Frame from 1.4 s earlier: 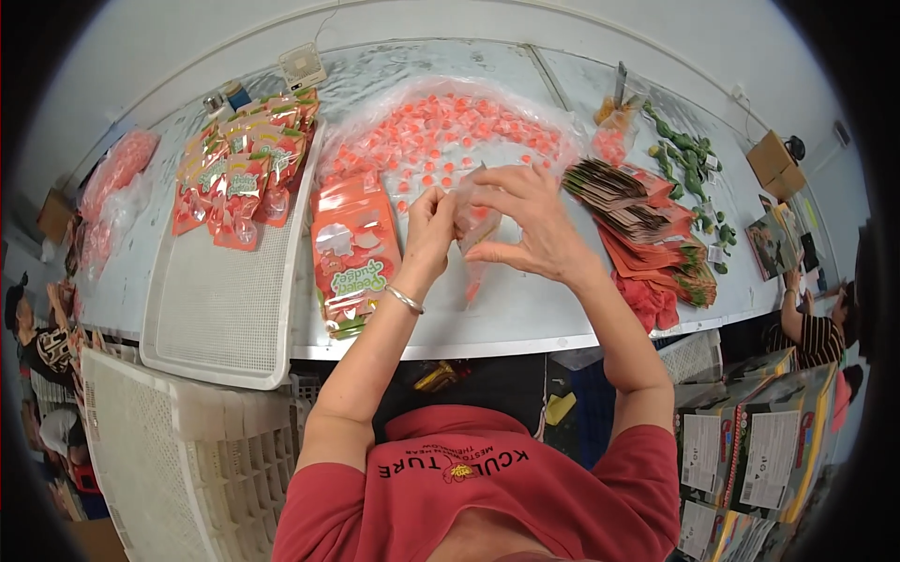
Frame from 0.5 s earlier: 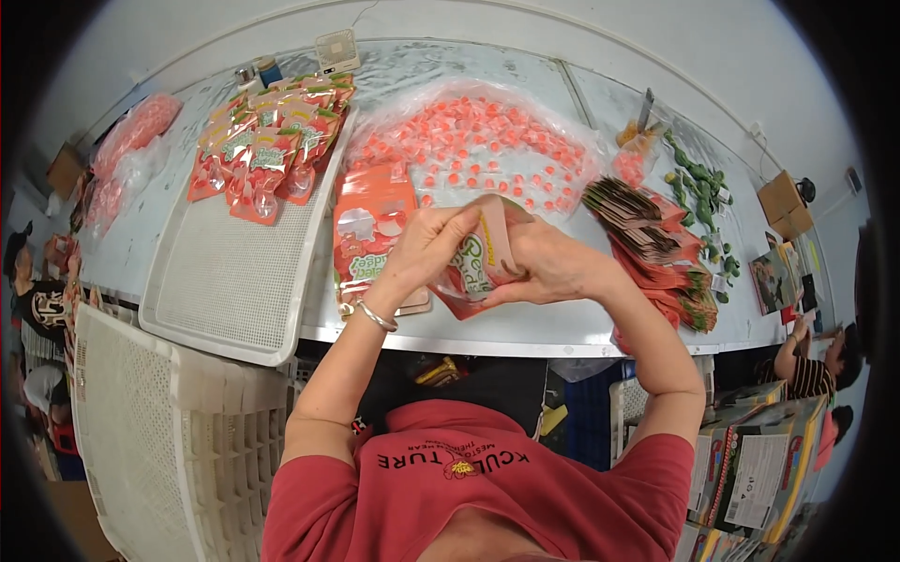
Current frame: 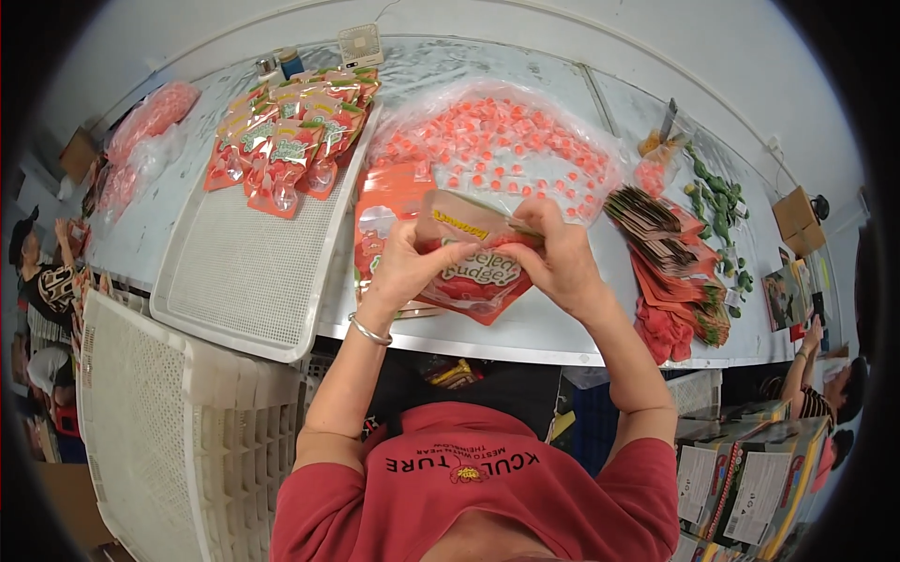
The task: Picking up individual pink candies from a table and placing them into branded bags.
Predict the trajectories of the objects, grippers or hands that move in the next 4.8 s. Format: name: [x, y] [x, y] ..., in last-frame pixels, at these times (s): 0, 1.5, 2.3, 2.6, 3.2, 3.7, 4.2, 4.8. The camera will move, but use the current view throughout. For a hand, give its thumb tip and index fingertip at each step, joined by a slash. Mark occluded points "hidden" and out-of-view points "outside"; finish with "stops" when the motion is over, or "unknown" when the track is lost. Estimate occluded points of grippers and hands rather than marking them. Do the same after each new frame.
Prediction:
red Peeled Fudge pouch: [475, 261] [520, 274] [536, 279] [536, 279] [512, 271] [527, 264] [457, 220] [245, 186]
left hand: [468, 241]/[462, 247] [483, 250]/[483, 235] [515, 244]/[517, 240] [515, 252]/[511, 250] [496, 229]/[499, 223] [507, 212]/[509, 214] [441, 187]/[446, 189] [313, 208]/[238, 200]
right hand: [505, 244]/[516, 200] [540, 250]/[548, 247] [548, 250]/[554, 240] [546, 250]/[549, 240] [528, 237]/[539, 232] [537, 236]/[545, 227] [509, 223]/[505, 211] [247, 162]/[246, 163]

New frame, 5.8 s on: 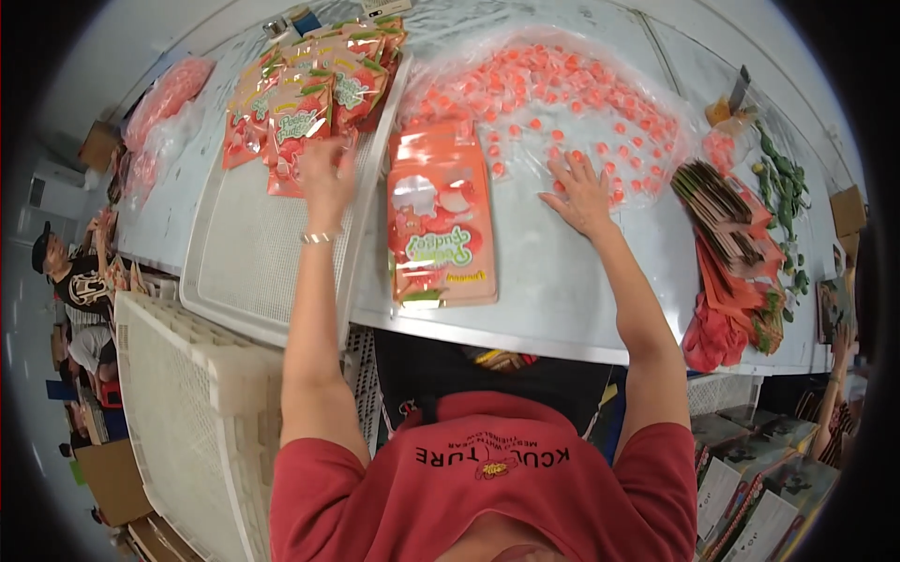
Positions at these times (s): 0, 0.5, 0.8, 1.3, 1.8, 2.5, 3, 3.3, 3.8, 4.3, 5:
red Peeled Fudge pouch: [440, 225] [446, 228] [440, 212] [451, 197] [467, 207] [483, 221] [491, 221] [548, 233] [577, 221] [596, 214] [511, 250]
handful of pink wrapped candies: hidden hidden hidden hidden hidden [585, 247] [576, 247] [606, 223] [599, 193] hidden hidden
left hand: [358, 162]/[340, 144] [451, 289]/[454, 275] [456, 248]/[445, 250] [460, 209]/[454, 209] [449, 201]/[444, 209] [451, 223]/[444, 236] [458, 212]/[449, 232] [523, 190]/[520, 204] [574, 165]/[569, 175] [568, 183]/[561, 191] [459, 203]/[454, 221]
right hand: [548, 196]/[556, 165] [582, 249]/[587, 236] [544, 257]/[541, 241] [481, 260]/[476, 251] [508, 273]/[507, 249] [611, 230]/[617, 214] [568, 248]/[577, 222] [593, 208]/[595, 210] [591, 200]/[603, 169] [563, 279]/[576, 235] [578, 199]/[582, 188]

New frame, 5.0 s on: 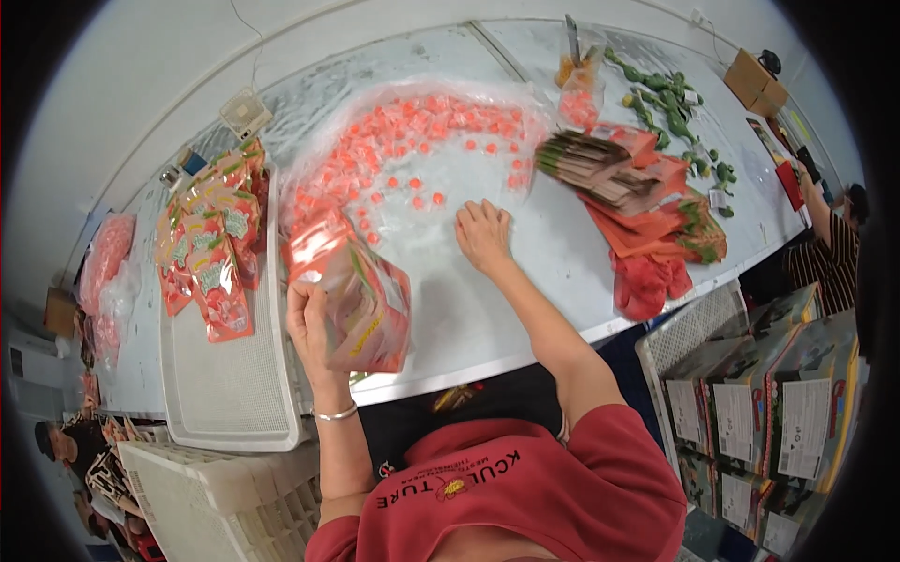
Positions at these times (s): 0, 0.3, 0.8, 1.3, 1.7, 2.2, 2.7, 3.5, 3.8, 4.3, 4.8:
red Peeled Fudge pouch: [366, 305] [362, 317] [377, 302] [441, 251] [441, 232] [331, 227] [284, 334] [340, 335] [349, 329] [338, 333] [370, 302]
handful of pink wrapped candies: [481, 221] [487, 256] [468, 260] [435, 206] hidden hidden hidden hidden hidden hidden hidden
left hand: [320, 284]/[322, 300] [311, 291]/[317, 306] [329, 272]/[335, 285] [414, 201]/[413, 210] [411, 200]/[409, 208] [289, 224]/[297, 232] [237, 330]/[244, 342] [280, 318]/[283, 331] [286, 314]/[289, 327] [274, 317]/[278, 328] [316, 277]/[321, 290]
right hand: [460, 225]/[461, 214] [503, 208]/[498, 191] [448, 270]/[457, 262] [439, 186]/[437, 179] [446, 225]/[431, 209] [394, 169]/[374, 181] [370, 211]/[377, 188] [394, 263]/[376, 248] [386, 262]/[376, 246] [467, 231]/[461, 212] [455, 244]/[462, 234]

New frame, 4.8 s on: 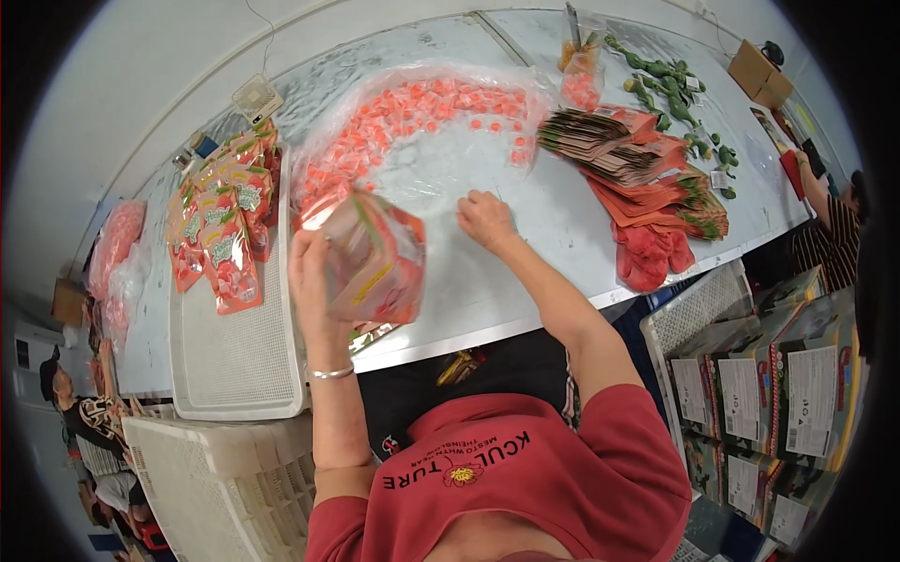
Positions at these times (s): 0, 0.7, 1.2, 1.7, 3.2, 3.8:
red Peeled Fudge pouch: [373, 260] [448, 238] [431, 211] [453, 230] [424, 287] [375, 297]
handful of pink wrapped candies: [475, 211] [436, 179] hidden hidden hidden hidden
left hand: [321, 236]/[326, 249] [419, 173]/[428, 185] [418, 179]/[421, 184] [439, 168]/[453, 180] [426, 248]/[427, 239] [365, 256]/[370, 243]
right hand: [456, 219]/[463, 210] [415, 169]/[428, 173] [429, 176]/[422, 170] [474, 217]/[467, 202] [456, 242]/[457, 233] [422, 236]/[424, 228]

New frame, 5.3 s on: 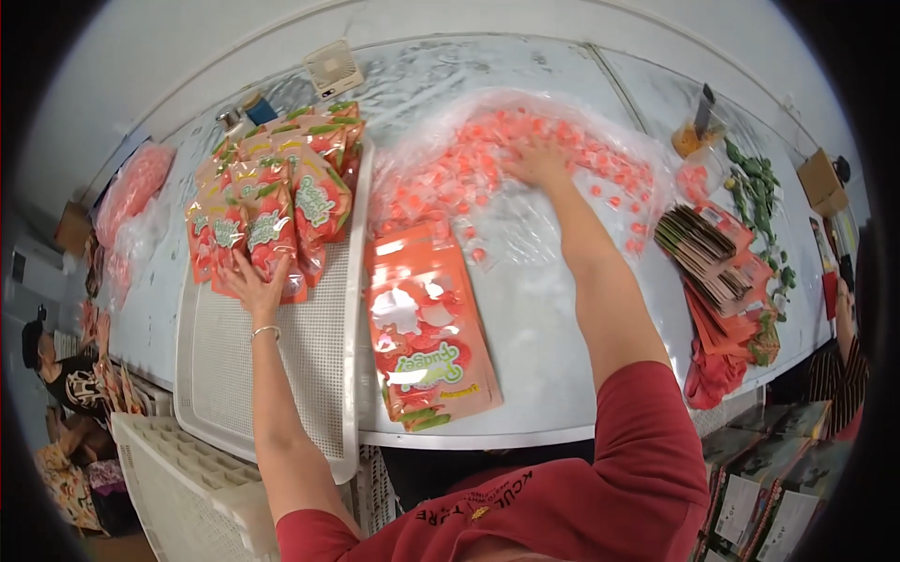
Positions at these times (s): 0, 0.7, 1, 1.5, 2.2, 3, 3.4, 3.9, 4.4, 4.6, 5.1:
red Peeled Fudge pouch: [426, 330] [426, 330] [429, 332] [428, 319] [429, 320] [456, 357] [453, 354] [530, 326] [545, 288] [575, 281] [425, 297]
handful of pink wrapped candies: hidden hidden hidden hidden hidden [575, 289] [565, 291] [601, 272] [555, 284] hidden hidden
left hand: [287, 259]/[232, 247] [427, 398]/[430, 380] [439, 399]/[444, 383] [458, 346]/[445, 352] [455, 335]/[448, 342] [444, 383]/[435, 397] [435, 379]/[429, 394] [530, 310]/[523, 324] [543, 270]/[542, 282] [579, 274]/[570, 280] [383, 262]/[391, 286]
right hand: [506, 162]/[516, 140] [571, 238]/[582, 214] [576, 258]/[579, 241] [495, 349]/[483, 336] [509, 342]/[496, 332] [607, 257]/[602, 246] [583, 281]/[587, 262] [611, 251]/[604, 249] [584, 309]/[576, 294] [584, 309]/[578, 303] [548, 183]/[537, 163]

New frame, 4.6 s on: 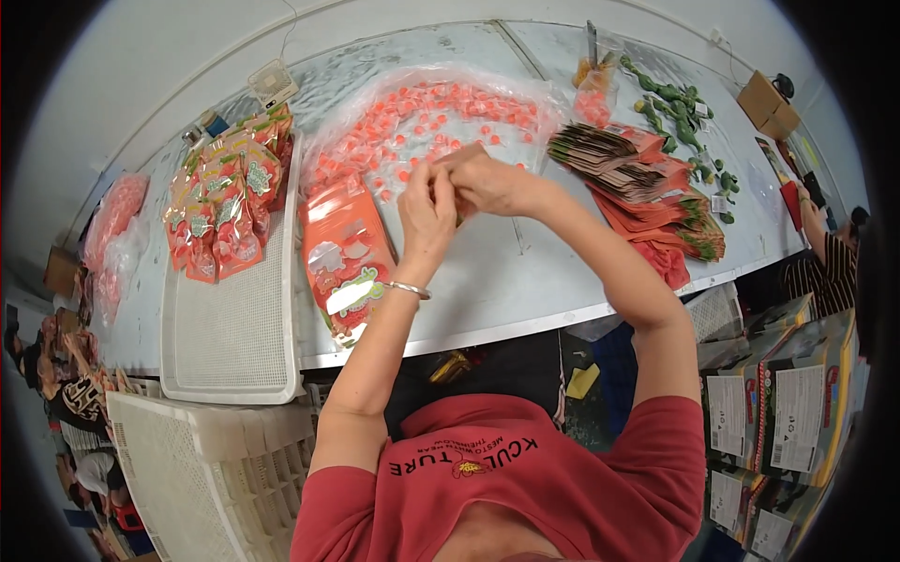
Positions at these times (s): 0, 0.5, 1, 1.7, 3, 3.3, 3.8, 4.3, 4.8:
red Peeled Fudge pouch: [458, 183] [331, 204] [351, 263] [360, 269] [473, 240] [348, 224] [328, 273] [351, 270] [365, 258]
handful of pink wrapped candies: hidden hidden [460, 210] [474, 236] hidden hidden hidden hidden hidden
handful of pink wrapped candies: hidden hidden hidden hidden hidden hidden [434, 195] [470, 214] [461, 217]
left hand: [447, 166]/[444, 175] [289, 167]/[296, 184] [296, 236]/[301, 256] [303, 237]/[307, 255] [467, 209]/[463, 215] [303, 208]/[308, 225] [281, 257]/[282, 279] [296, 244]/[300, 268] [315, 227]/[318, 248]
right hand: [458, 193]/[453, 191] [414, 110]/[413, 102] [448, 217]/[456, 196] [458, 241]/[465, 206] [484, 288]/[478, 250] [451, 142]/[445, 128] [407, 203]/[411, 191] [516, 178]/[507, 171] [440, 227]/[444, 212]

